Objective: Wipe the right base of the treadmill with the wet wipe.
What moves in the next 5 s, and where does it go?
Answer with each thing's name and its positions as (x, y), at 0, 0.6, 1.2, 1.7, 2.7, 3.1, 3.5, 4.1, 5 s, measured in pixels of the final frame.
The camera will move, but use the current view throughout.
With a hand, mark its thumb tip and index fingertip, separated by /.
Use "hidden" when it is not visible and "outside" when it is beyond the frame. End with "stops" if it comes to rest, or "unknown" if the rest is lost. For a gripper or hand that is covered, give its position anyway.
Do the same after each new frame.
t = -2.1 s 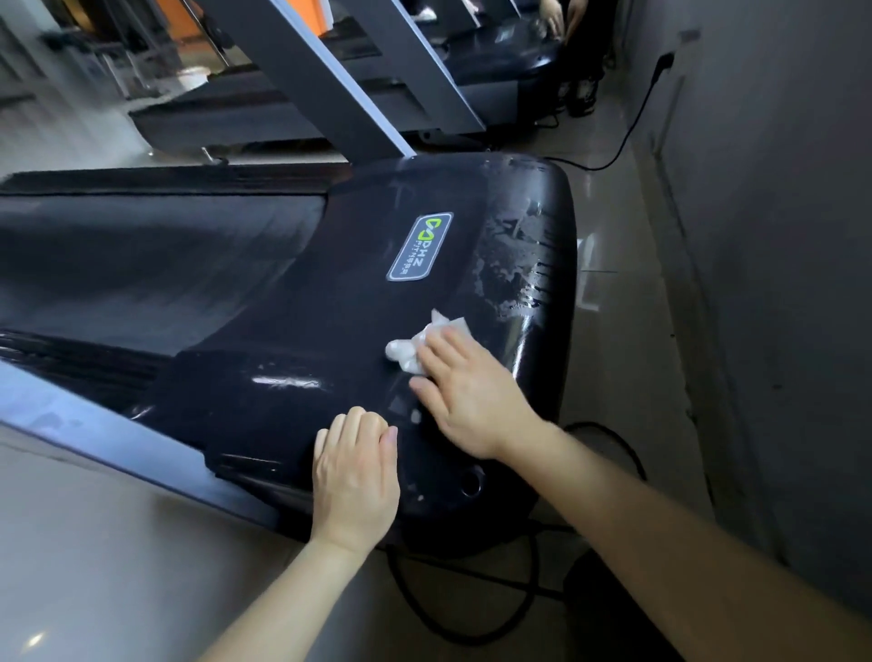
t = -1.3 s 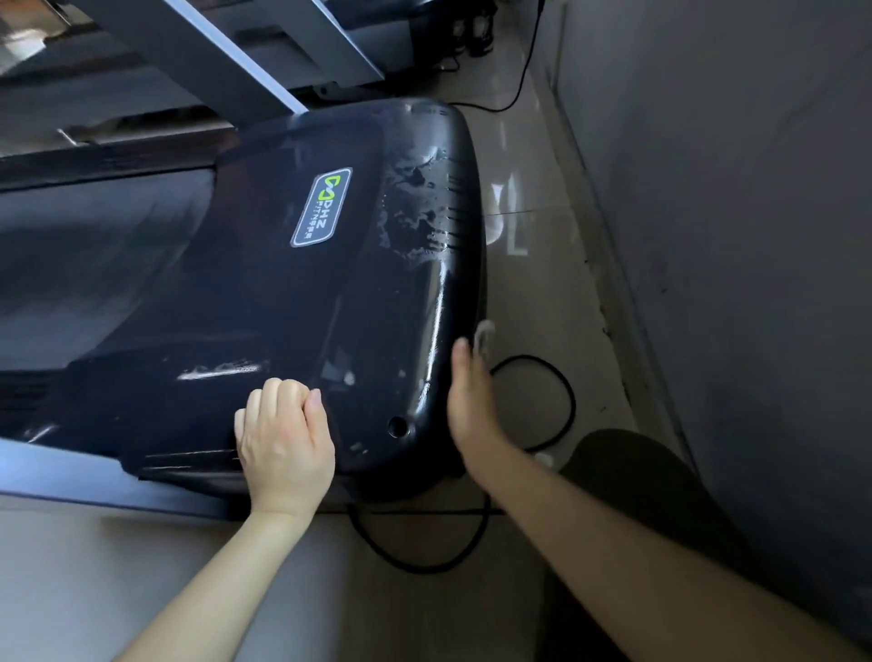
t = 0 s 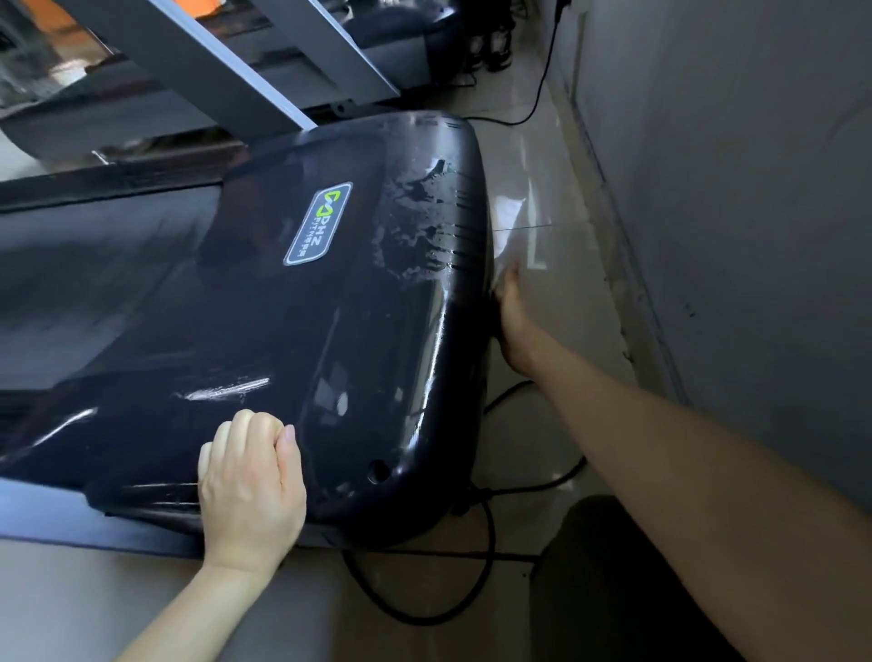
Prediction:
white wet wipe: hidden hidden (457, 291) (396, 270) (161, 328) (319, 292) (83, 355) (126, 305) (197, 244)
left hand: (276, 429)/(276, 453) (327, 424)/(262, 445) (360, 447)/(315, 342) (357, 435)/(307, 330) (216, 308)/(196, 342) (356, 317)/(328, 285) (157, 323)/(118, 370) (182, 283)/(144, 317) (251, 239)/(204, 254)
right hand: (519, 268)/(481, 295) (503, 260)/(469, 297) (414, 313)/(444, 299) (366, 317)/(404, 273) (438, 291)/(454, 271) (434, 277)/(457, 257) (388, 248)/(424, 235) (395, 256)/(426, 234) (396, 262)/(431, 237)

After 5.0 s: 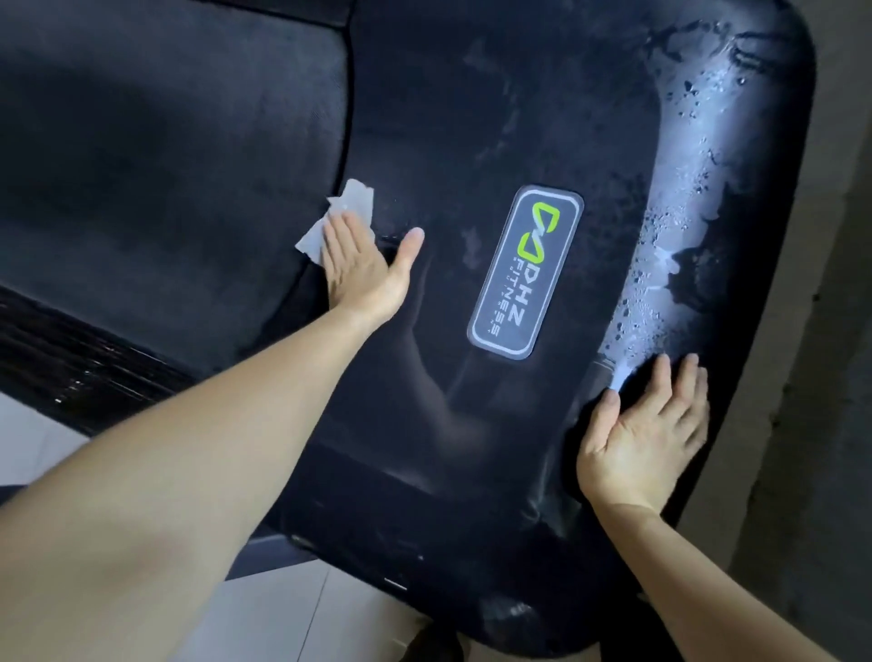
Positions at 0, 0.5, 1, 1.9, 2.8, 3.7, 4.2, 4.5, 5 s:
white wet wipe: (339, 220) (442, 289) (622, 403) (678, 322) (707, 376) (705, 314) (730, 265) (643, 94) (466, 145)
left hand: (413, 236)/(342, 221) (488, 368)/(447, 292) (624, 488)/(633, 398) (657, 414)/(681, 317) (687, 471)/(709, 378) (695, 406)/(717, 307) (719, 353)/(741, 266) (727, 165)/(643, 96) (547, 191)/(467, 157)
right hand: (615, 395)/(671, 363) (609, 394)/(664, 362) (665, 450)/(694, 402) (691, 511)/(671, 482) (768, 442)/(705, 445) (802, 252)/(743, 275) (782, 267)/(730, 278) (780, 239)/(752, 261) (734, 214)/(786, 224)

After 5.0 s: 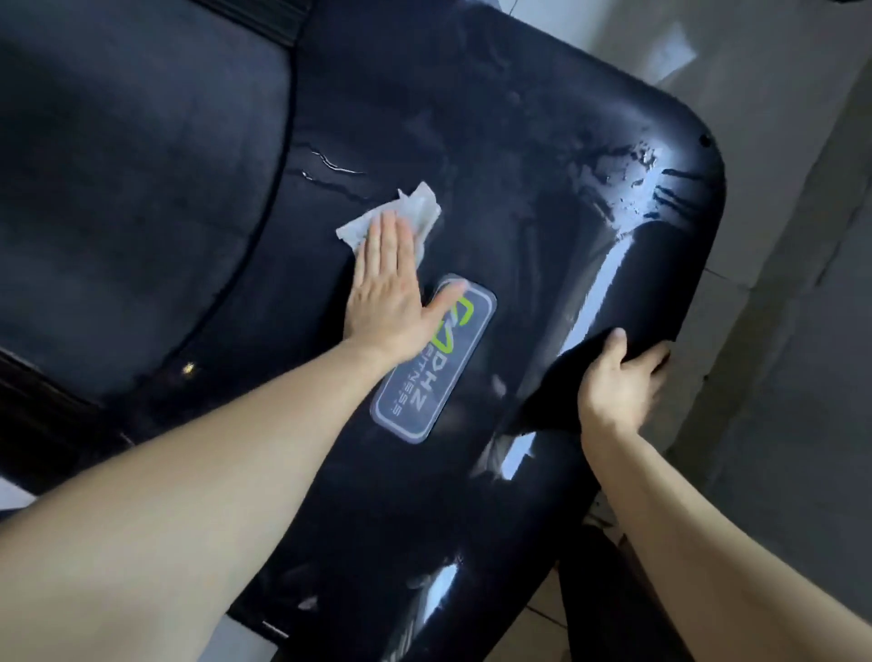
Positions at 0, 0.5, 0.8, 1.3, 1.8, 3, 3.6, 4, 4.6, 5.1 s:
white wet wipe: (392, 222) (438, 259) (256, 229) (538, 257) (275, 153) (507, 139) (546, 97) (703, 258) (694, 110) (611, 56)
left hand: (463, 285)/(396, 227) (484, 343)/(443, 260) (332, 234)/(257, 232) (584, 342)/(539, 254) (350, 156)/(277, 158) (584, 196)/(503, 152) (611, 163)/(539, 104) (699, 356)/(712, 279) (715, 207)/(690, 130) (651, 124)/(608, 60)
right hand: (626, 332)/(671, 342) (621, 321)/(673, 346) (627, 319)/(666, 341) (650, 286)/(665, 320) (631, 238)/(678, 242) (641, 243)/(671, 238) (763, 249)/(705, 253) (800, 306)/(721, 299) (757, 193)/(699, 213) (740, 203)/(705, 223)

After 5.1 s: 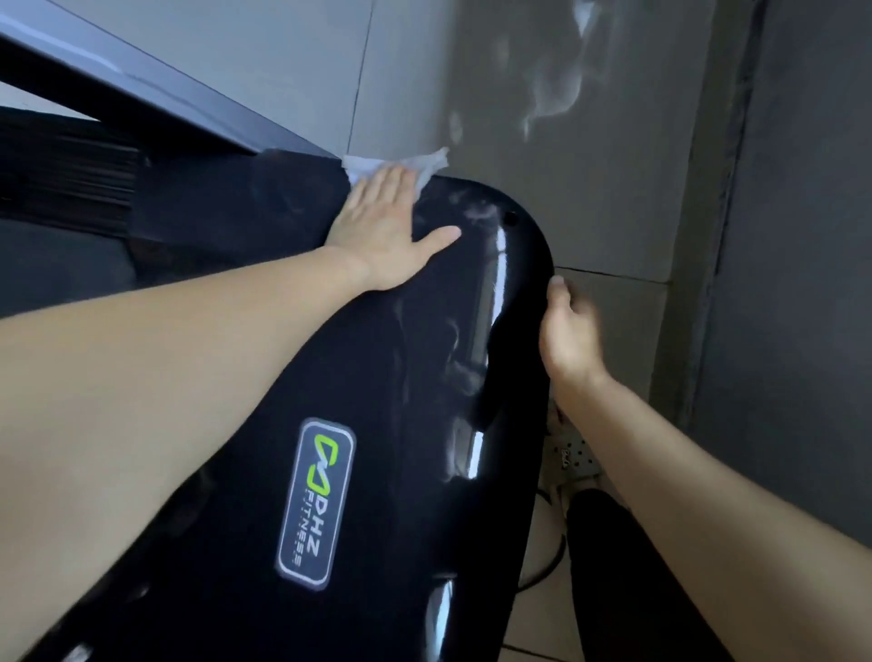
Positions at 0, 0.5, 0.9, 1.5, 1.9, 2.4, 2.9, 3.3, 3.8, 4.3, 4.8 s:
white wet wipe: (392, 172) (466, 206) (177, 198) (324, 252) (122, 223) (183, 176) (133, 163) (199, 170) (124, 203) (247, 169) (180, 276)
left hand: (448, 224)/(401, 167) (487, 271)/(466, 205) (263, 220)/(191, 196) (330, 322)/(330, 257) (194, 215)/(144, 222) (237, 205)/(197, 165) (215, 148)/(150, 147) (260, 213)/(223, 160) (194, 209)/(136, 193) (316, 215)/(268, 163) (257, 280)/(192, 275)
right hand: (555, 275)/(542, 289) (513, 253)/(504, 235) (368, 292)/(432, 194) (368, 300)/(432, 195) (369, 304)/(422, 244) (358, 301)/(429, 216) (363, 300)/(432, 217) (358, 300)/(428, 222) (365, 297)/(433, 217) (364, 294)/(434, 201) (511, 299)/(525, 252)

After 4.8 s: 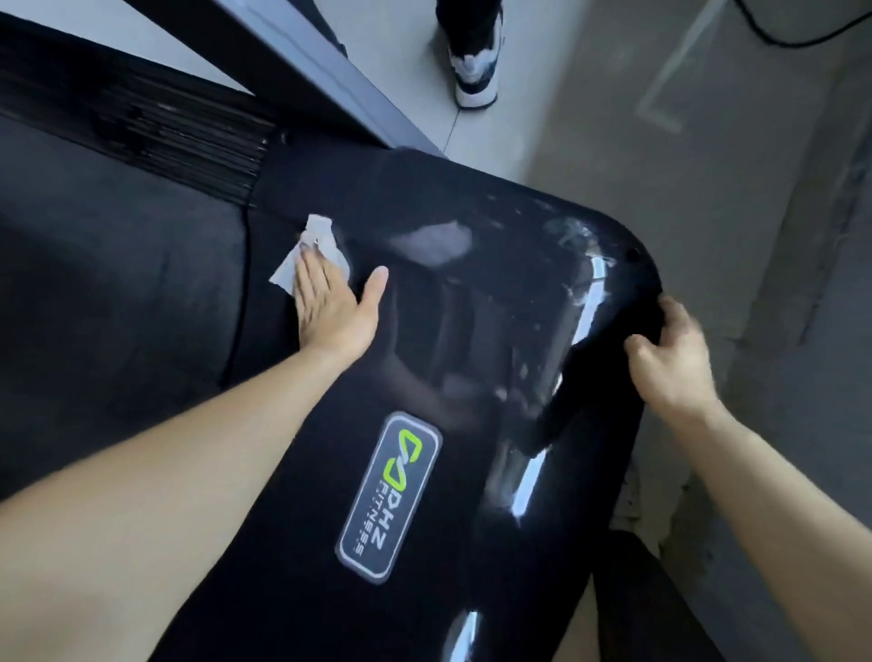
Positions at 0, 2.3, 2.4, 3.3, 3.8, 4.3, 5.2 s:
white wet wipe: (309, 254) hidden hidden hidden (652, 298) (650, 273) (646, 217)
right hand: (634, 341)/(651, 298) (729, 486)/(681, 469) (714, 483)/(660, 469) (632, 475)/(602, 479) (692, 288)/(630, 300) (676, 302)/(624, 324) (676, 212)/(640, 214)

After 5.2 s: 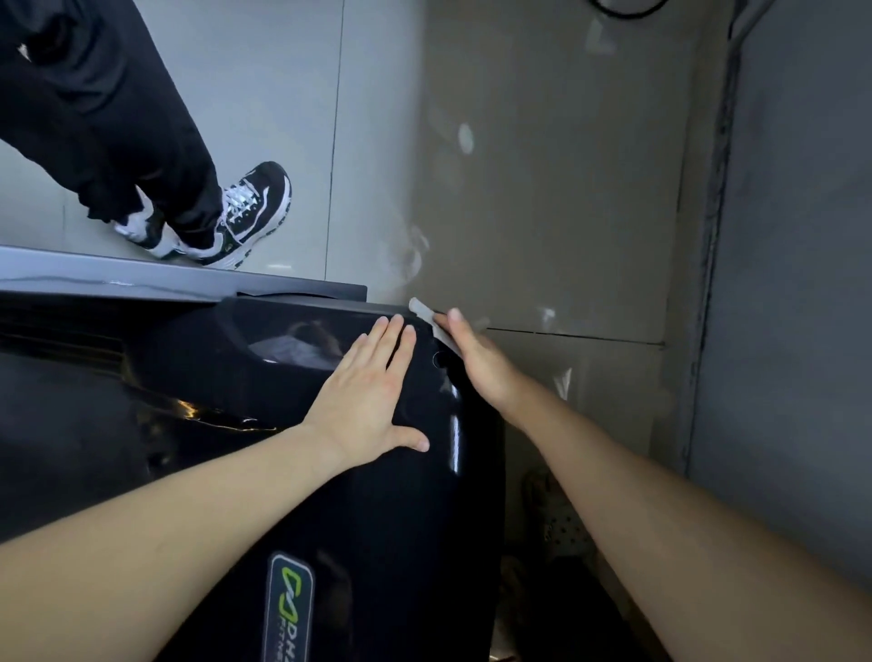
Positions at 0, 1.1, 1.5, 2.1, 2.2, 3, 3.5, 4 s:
white wet wipe: (431, 321) (433, 299) (412, 290) (431, 294) (434, 295) (273, 302) (274, 312) (326, 299)
left hand: (438, 440)/(409, 319) (334, 351)/(245, 316) (336, 347)/(247, 311) (341, 352)/(244, 316) (343, 354)/(244, 317) (338, 359)/(235, 324) (341, 360)/(230, 376) (338, 359)/(226, 372)
right hand: (456, 308)/(426, 317) (422, 294)/(440, 314) (393, 270)/(419, 309) (402, 304)/(451, 317) (393, 292)/(434, 304) (260, 336)/(283, 306) (281, 352)/(282, 314) (231, 311)/(283, 337)

